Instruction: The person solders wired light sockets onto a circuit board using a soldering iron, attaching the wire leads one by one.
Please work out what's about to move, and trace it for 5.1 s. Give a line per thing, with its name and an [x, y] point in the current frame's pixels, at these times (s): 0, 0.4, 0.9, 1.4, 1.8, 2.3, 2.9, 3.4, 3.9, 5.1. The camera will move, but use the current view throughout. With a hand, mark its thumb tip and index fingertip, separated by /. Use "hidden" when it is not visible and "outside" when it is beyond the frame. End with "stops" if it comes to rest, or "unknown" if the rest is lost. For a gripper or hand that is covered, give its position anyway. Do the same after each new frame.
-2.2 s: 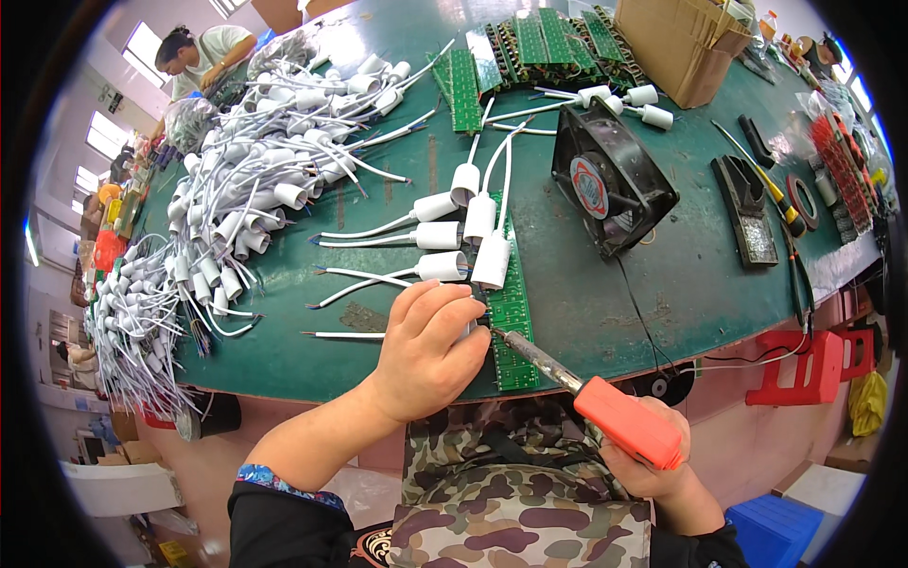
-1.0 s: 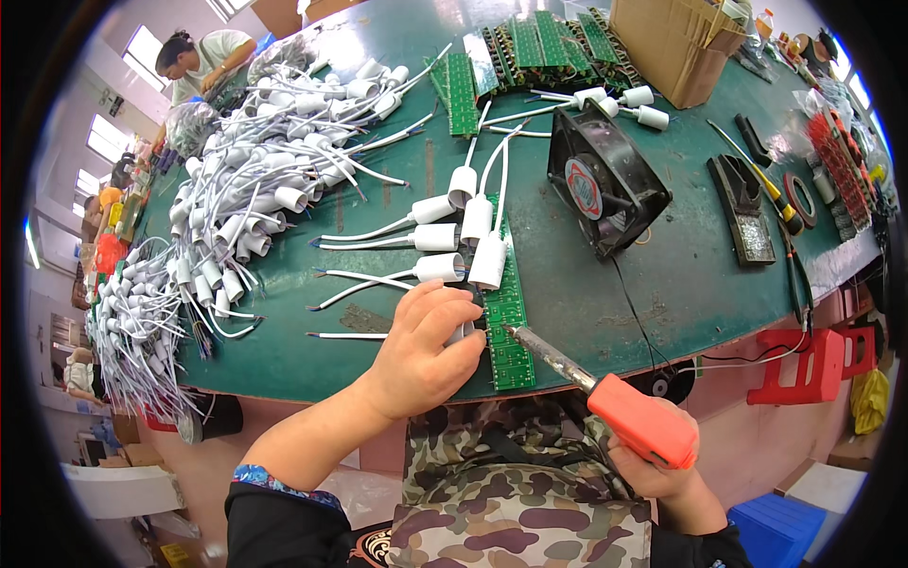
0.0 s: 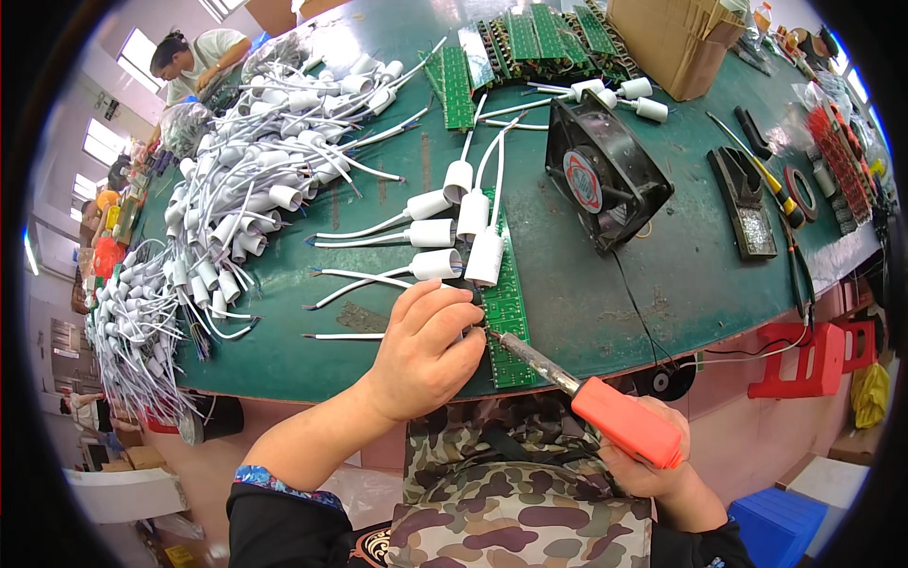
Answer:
soldering iron with orange-red handle: [600, 403] [617, 404] [633, 400] [667, 392] [706, 377] [730, 356] [737, 355] [723, 354] [686, 379] [622, 409]
white wired light socket: [458, 337] [458, 336] [458, 336] [453, 332] [483, 324] [513, 296] [483, 293] stops
white wired light socket: hidden hidden hidden hidden hidden hidden hidden [184, 272] [342, 298] [445, 330]
right hand: [596, 448]/[619, 401] [603, 454]/[627, 403] [614, 454]/[644, 405] [644, 446]/[650, 432] [679, 440]/[695, 396] [711, 409]/[725, 364] [690, 387]/[704, 345] [677, 387]/[686, 346] [672, 440]/[685, 396] [607, 466]/[632, 418]

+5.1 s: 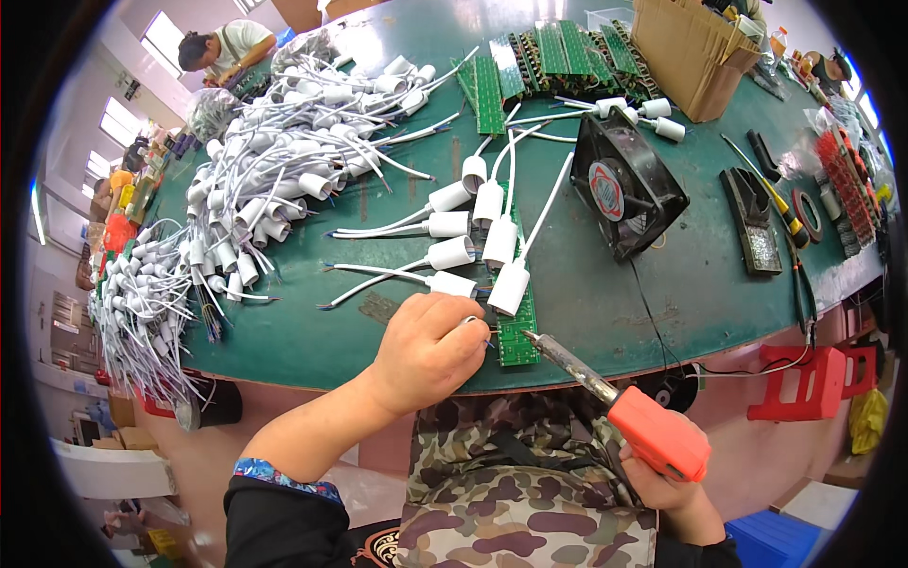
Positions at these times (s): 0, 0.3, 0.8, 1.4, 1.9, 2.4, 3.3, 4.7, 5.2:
soldering iron with orange-red handle: [631, 412] [619, 406] [607, 398] [604, 400] [619, 404] [623, 407] [621, 407] [625, 404] [633, 407]
right hand: [614, 468]/[641, 420] [607, 455]/[632, 408] [599, 452]/[620, 403] [599, 445]/[618, 400] [604, 455]/[631, 407] [609, 458]/[634, 412] [605, 461]/[634, 411] [611, 455]/[632, 409] [615, 462]/[645, 412]

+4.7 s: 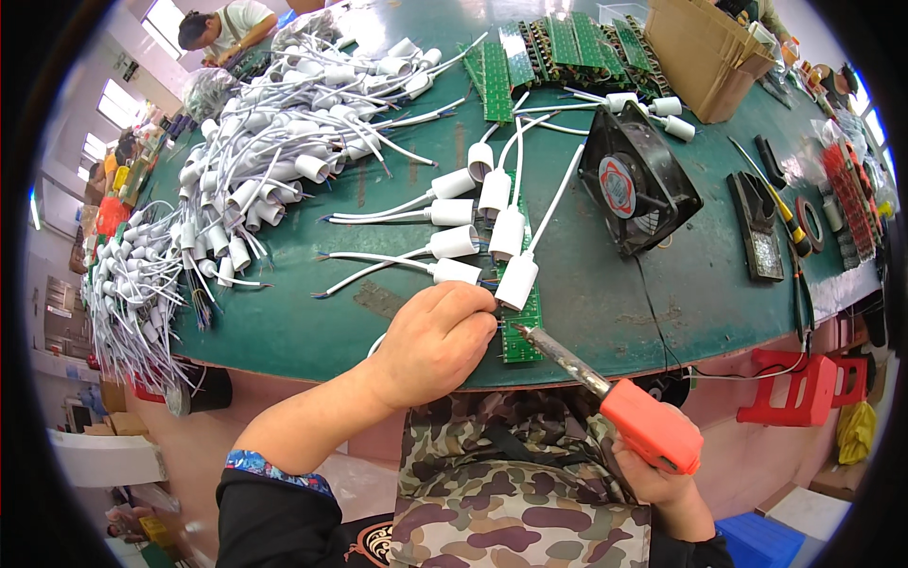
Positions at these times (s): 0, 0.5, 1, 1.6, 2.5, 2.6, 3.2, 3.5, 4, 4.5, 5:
soldering iron with orange-red handle: [624, 405] [632, 408] [681, 380] [678, 373] [668, 391] [668, 391] [650, 405] [643, 410] [633, 419] [624, 417] [613, 416]
white wired light socket: [207, 267] [207, 267] [207, 267] [216, 268] [333, 291] [332, 291] [394, 312] [408, 328] [446, 337] [468, 343] [470, 342]
left hand: [483, 335]/[488, 324] [482, 338]/[492, 323] [467, 319]/[488, 294] [219, 265]/[214, 262] [331, 316]/[333, 277] [335, 314]/[336, 275] [404, 317]/[401, 293] [429, 328]/[423, 315] [458, 346]/[463, 339] [476, 356]/[489, 347] [477, 358]/[489, 347]
right hand: [608, 455]/[632, 410] [612, 462]/[644, 413] [671, 436]/[683, 399] [666, 430]/[675, 384] [657, 446]/[671, 406] [657, 447]/[671, 406] [639, 455]/[646, 424] [625, 463]/[631, 437] [616, 473]/[636, 432] [609, 468]/[638, 421] [599, 463]/[628, 421]

